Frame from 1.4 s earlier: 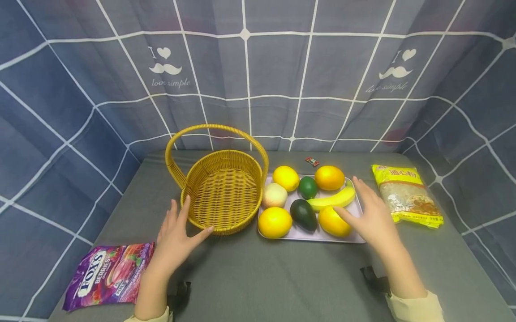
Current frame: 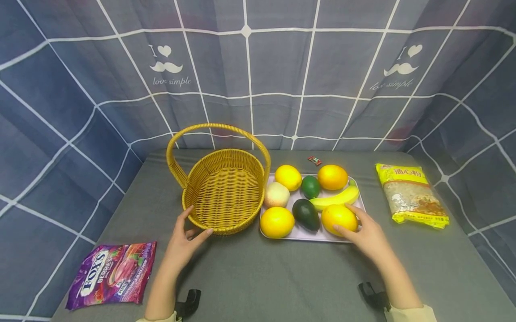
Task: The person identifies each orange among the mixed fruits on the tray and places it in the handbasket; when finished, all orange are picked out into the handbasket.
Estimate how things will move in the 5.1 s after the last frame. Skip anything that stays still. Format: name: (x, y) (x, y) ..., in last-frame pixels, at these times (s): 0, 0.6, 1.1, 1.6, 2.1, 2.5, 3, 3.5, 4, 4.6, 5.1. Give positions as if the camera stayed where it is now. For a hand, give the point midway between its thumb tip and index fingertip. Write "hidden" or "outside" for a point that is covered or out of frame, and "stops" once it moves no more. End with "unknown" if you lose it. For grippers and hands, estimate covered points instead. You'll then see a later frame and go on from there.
orange: (339, 220) (339, 220) (332, 207) (296, 196) (261, 195) (240, 194) (222, 197) (217, 198) (217, 201) (218, 203) (219, 198)
right hand: (341, 216) (341, 217) (335, 204) (297, 191) (259, 190) (238, 189) (219, 191) (213, 193) (212, 197) (212, 199) (215, 195)

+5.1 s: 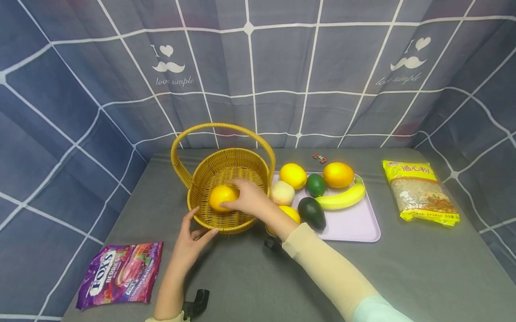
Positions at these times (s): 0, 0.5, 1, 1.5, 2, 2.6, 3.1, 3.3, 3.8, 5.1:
orange: (286, 217) (286, 217) (286, 217) (281, 221) (277, 222) (277, 222) (278, 221) (280, 218) (273, 212) (230, 204)
right hand: (220, 194) (238, 192) (276, 200) (279, 217) (274, 220) (274, 221) (276, 220) (278, 217) (270, 211) (226, 200)

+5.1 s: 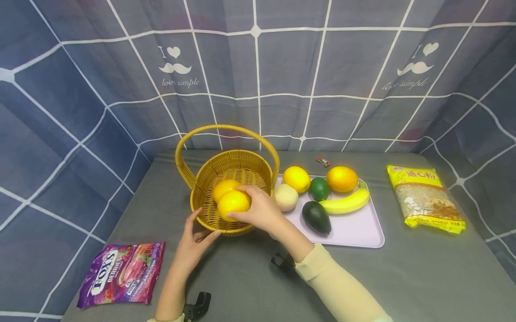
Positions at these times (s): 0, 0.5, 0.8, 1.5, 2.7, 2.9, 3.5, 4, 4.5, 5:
right hand: (229, 202) (223, 207) (222, 212) (225, 208) (292, 172) (308, 167) (339, 162) (342, 166) (348, 170) (342, 173)

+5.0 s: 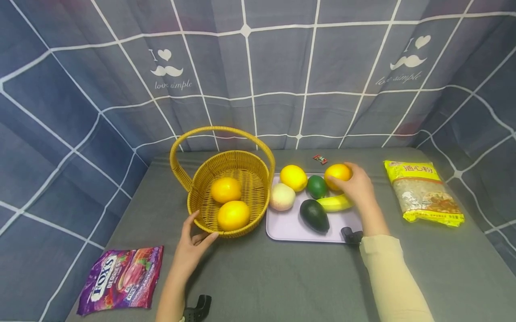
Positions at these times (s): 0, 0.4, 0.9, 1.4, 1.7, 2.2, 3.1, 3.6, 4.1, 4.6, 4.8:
orange: (339, 177) (339, 177) (339, 174) (316, 179) (296, 184) (267, 194) (249, 196) (243, 188) stops
right hand: (339, 170) (340, 170) (341, 167) (316, 174) (296, 181) (265, 190) (244, 193) (239, 186) stops

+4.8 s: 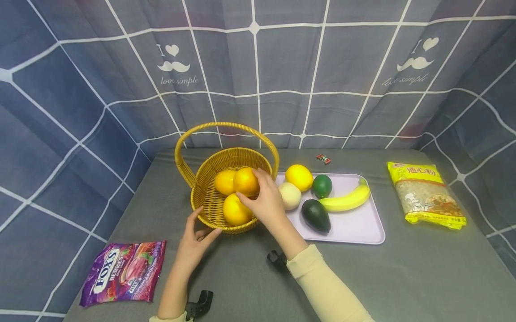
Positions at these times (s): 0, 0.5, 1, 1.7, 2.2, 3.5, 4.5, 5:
right hand: (243, 182) (245, 185) (256, 185) (297, 166) (302, 164) (292, 170) (296, 169) (299, 163)

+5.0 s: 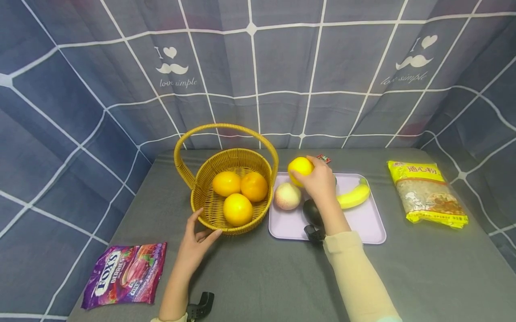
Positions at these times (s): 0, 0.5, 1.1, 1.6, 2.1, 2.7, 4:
orange: (302, 171) (306, 170) (289, 183) (239, 190) (214, 193) (211, 195) (215, 194)
right hand: (299, 164) (305, 161) (286, 175) (234, 184) (208, 186) (203, 189) (213, 189)

